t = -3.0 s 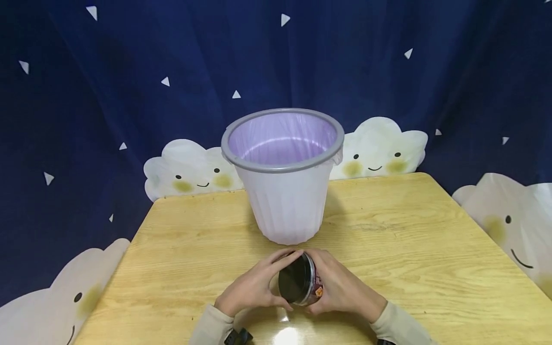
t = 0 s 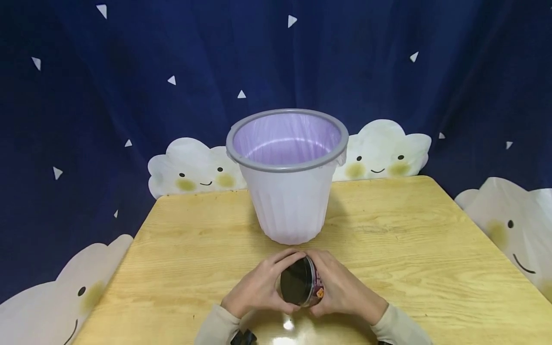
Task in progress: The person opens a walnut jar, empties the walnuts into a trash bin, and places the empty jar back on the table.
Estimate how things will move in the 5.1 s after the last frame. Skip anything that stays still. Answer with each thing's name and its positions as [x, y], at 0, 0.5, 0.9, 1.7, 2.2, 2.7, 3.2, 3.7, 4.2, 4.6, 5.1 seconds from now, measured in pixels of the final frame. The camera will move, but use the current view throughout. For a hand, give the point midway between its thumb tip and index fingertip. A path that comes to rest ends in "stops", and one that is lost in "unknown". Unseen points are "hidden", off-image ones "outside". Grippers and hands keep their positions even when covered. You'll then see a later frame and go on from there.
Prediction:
left hand: [305, 280] [305, 282] [306, 282] [310, 280] [311, 280] [311, 282] [312, 275] [310, 279] [310, 272] [312, 276] [310, 270]

